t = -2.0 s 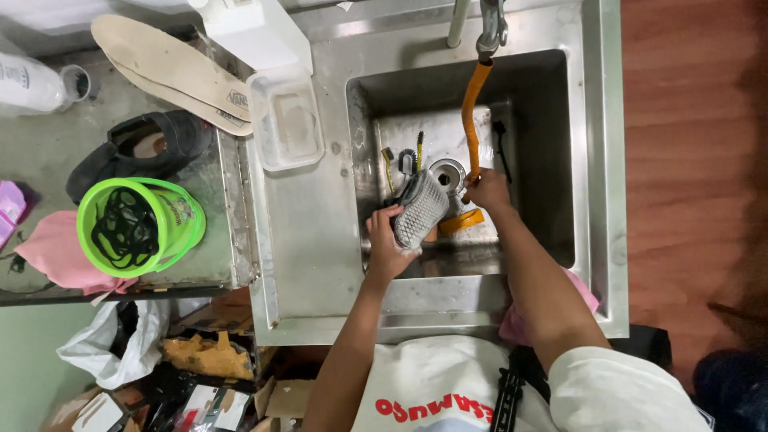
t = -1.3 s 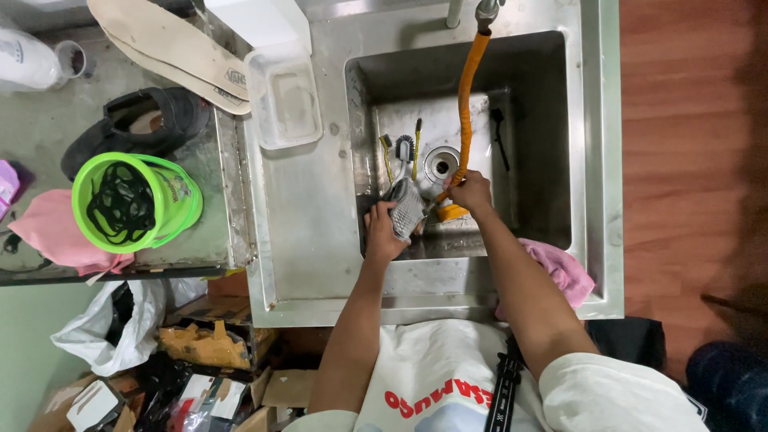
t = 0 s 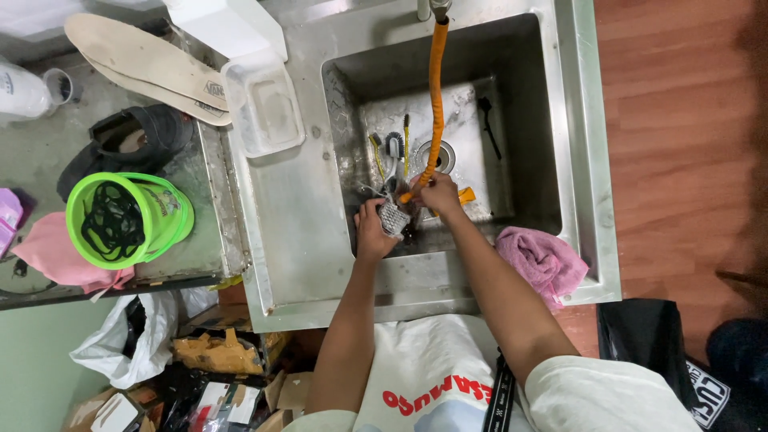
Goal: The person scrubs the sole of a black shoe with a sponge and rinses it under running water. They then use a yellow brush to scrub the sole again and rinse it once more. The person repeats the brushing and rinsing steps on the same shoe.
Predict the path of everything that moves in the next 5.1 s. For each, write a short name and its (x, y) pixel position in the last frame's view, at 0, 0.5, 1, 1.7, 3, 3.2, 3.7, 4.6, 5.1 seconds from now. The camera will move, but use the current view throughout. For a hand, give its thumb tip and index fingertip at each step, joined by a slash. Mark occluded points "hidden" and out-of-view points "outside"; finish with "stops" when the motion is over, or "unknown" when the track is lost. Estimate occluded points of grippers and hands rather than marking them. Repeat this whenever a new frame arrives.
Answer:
black shoe with brown sole: (392, 209) (391, 211) (393, 211) (393, 205) (353, 230) (333, 225) (307, 246) (315, 242) (302, 238)
orange hose: (438, 115) (437, 118) (440, 121) (434, 121) (434, 94) (430, 61) stops
small yellow brush: (377, 156) (377, 156) (377, 156) (377, 156) (377, 156) (377, 156) (377, 156) (391, 157) (318, 302)
left hand: (401, 241)/(382, 203) (401, 239)/(382, 202) (401, 239)/(382, 200) (400, 236)/(380, 200) (348, 307)/(303, 283) (338, 297)/(295, 279) (318, 302)/(273, 292) (333, 304)/(285, 278) (317, 303)/(275, 272)
right hand: (418, 190)/(411, 184) (407, 190)/(406, 186) (403, 192)/(404, 187) (416, 189)/(418, 184) (464, 178)/(461, 169) (462, 189)/(465, 184) (395, 188)/(395, 176) (401, 172)/(397, 181) (330, 296)/(351, 284)

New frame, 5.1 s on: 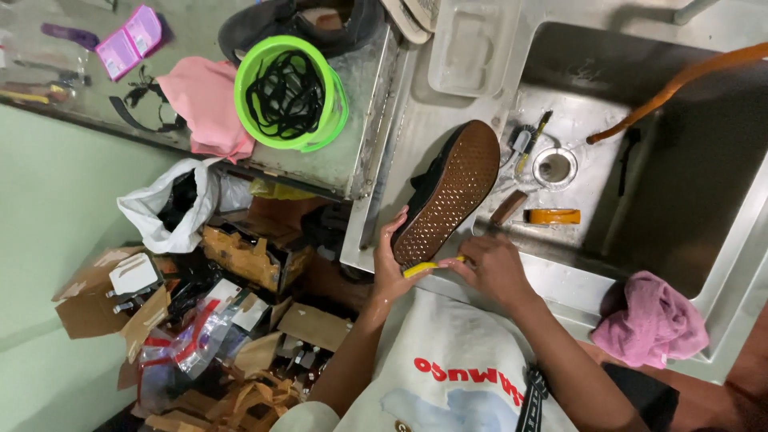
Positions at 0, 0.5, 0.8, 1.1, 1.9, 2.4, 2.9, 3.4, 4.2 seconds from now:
black shoe with brown sole: (448, 196) (443, 192) (446, 179) (457, 172) (460, 170) (465, 172) (460, 166) (459, 166) (448, 169)
small yellow brush: (439, 264) (441, 252) (441, 250) (433, 217) (448, 221) (449, 222) (448, 213) (467, 192) (461, 215)
left hand: (436, 264)/(405, 217) (429, 253)/(399, 207) (429, 244)/(406, 187) (439, 237)/(413, 188) (435, 229)/(413, 176) (442, 236)/(415, 186) (439, 230)/(411, 178) (440, 236)/(410, 190) (435, 232)/(402, 188)
right hand: (445, 262)/(466, 259) (460, 261)/(443, 235) (467, 279)/(444, 253) (458, 246)/(440, 218) (471, 251)/(452, 218) (468, 251)/(450, 217) (468, 247)/(451, 212) (479, 230)/(468, 192) (472, 245)/(469, 210)

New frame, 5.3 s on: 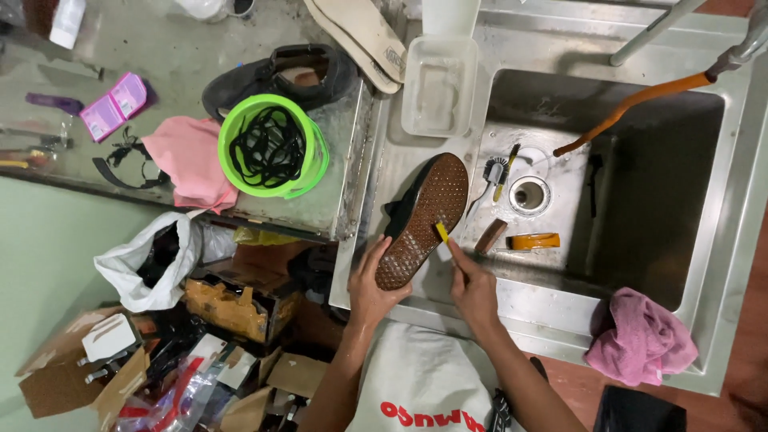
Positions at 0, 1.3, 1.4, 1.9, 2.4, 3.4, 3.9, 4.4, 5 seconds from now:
small yellow brush: (449, 242) (469, 200) (466, 205) (472, 204) (481, 181) (477, 157) (462, 182) (449, 206) (443, 189)
right hand: (458, 264)/(448, 236) (466, 236)/(464, 197) (462, 246)/(462, 206) (472, 242)/(468, 201) (475, 230)/(477, 187) (476, 202)/(468, 165) (466, 216)/(460, 174) (461, 241)/(451, 199) (449, 232)/(440, 187)

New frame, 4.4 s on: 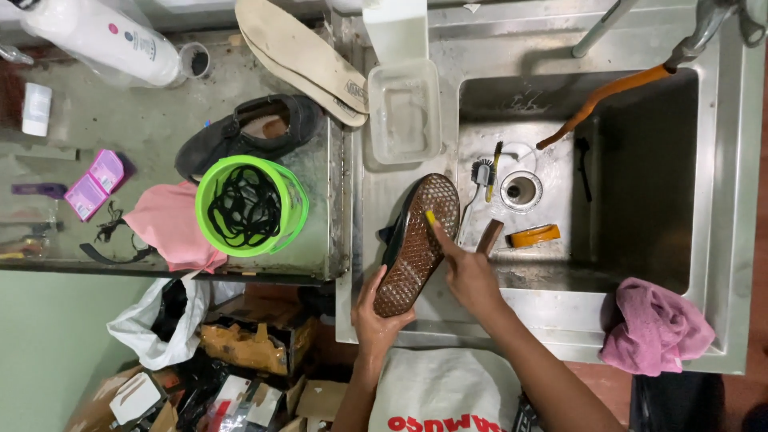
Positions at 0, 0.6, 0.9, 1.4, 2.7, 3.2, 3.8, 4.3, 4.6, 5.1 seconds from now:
black shoe with brown sole: (416, 244) (419, 245) (420, 246) (418, 241) (422, 241) (430, 237) (419, 227) (415, 230) (414, 229) (405, 227)
small yellow brush: (437, 228) (427, 212) (423, 223) (425, 208) (459, 255) (457, 270) (440, 248) (445, 255) (453, 247) (439, 235)
left hand: (412, 307)/(385, 264) (416, 308)/(388, 264) (414, 306)/(388, 263) (416, 306)/(388, 261) (417, 308)/(388, 260) (425, 296)/(406, 245) (422, 292)/(399, 238) (419, 290)/(393, 236) (417, 290)/(390, 236) (412, 285)/(381, 231)
right hand: (455, 261)/(437, 220) (441, 254)/(424, 211) (440, 257)/(421, 218) (444, 245)/(424, 205) (476, 288)/(459, 255) (464, 277)/(458, 280) (449, 260)/(443, 260) (452, 252)/(449, 255) (455, 245)/(454, 248) (445, 239)/(441, 243)

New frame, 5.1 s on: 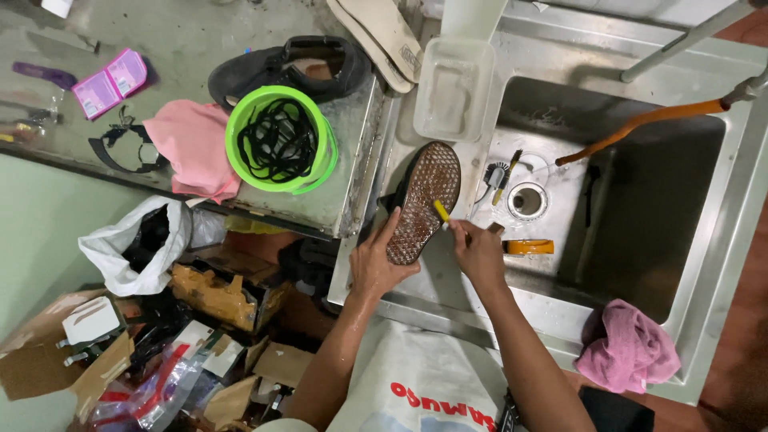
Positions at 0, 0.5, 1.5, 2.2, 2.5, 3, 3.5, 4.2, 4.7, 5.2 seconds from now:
black shoe with brown sole: (421, 203) (424, 202) (419, 203) (422, 223) stops
small yellow brush: (449, 220) (465, 202) (458, 185) (458, 201) (464, 196) (462, 188) (470, 180) (459, 198) (463, 192) (448, 203)
left hand: (414, 260)/(397, 202) (414, 264)/(397, 204) (411, 263)/(395, 207) (396, 284)/(401, 224) (390, 289)/(399, 231) (394, 289)/(400, 229) (395, 290)/(398, 229) (397, 284)/(402, 224) (400, 289)/(403, 225) (400, 289)/(404, 226)
right hand: (454, 224)/(448, 227) (470, 206)/(465, 209) (457, 189)/(454, 200) (456, 199)/(466, 219) (461, 200)/(471, 216) (453, 183)/(462, 196) (461, 176)/(464, 186) (457, 183)/(460, 195) (456, 196)/(461, 206) (429, 212)/(451, 223)

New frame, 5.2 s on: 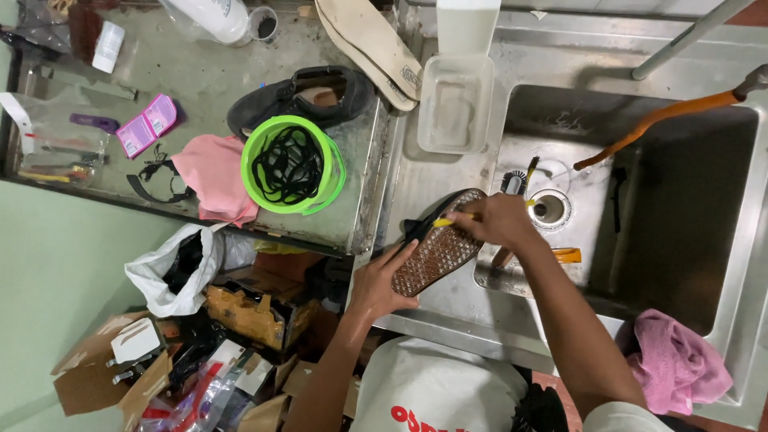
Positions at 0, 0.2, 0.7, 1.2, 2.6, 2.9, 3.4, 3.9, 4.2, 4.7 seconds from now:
black shoe with brown sole: (438, 244) (439, 243) (440, 239) (442, 239) (439, 241) (437, 239) (452, 234) (452, 232) stops
small yellow brush: (461, 218) (455, 227) (454, 234) (466, 242) (513, 236) (517, 221) (497, 225) (494, 210) (482, 194) (487, 213)
left hand: (417, 307)/(418, 243) (416, 303)/(414, 240) (416, 305)/(411, 238) (417, 303)/(413, 237) (415, 297)/(410, 235) (415, 295)/(405, 236) (440, 279)/(437, 219) (439, 278)/(439, 218) (440, 275)/(437, 215) (438, 280)/(430, 215)
right hand: (441, 228)/(466, 238) (439, 230)/(462, 234) (439, 242)/(463, 245) (457, 246)/(472, 246) (497, 243)/(502, 251) (507, 225)/(511, 236) (501, 251)/(500, 220) (496, 244)/(491, 215) (491, 227)/(480, 199) (498, 241)/(488, 208)

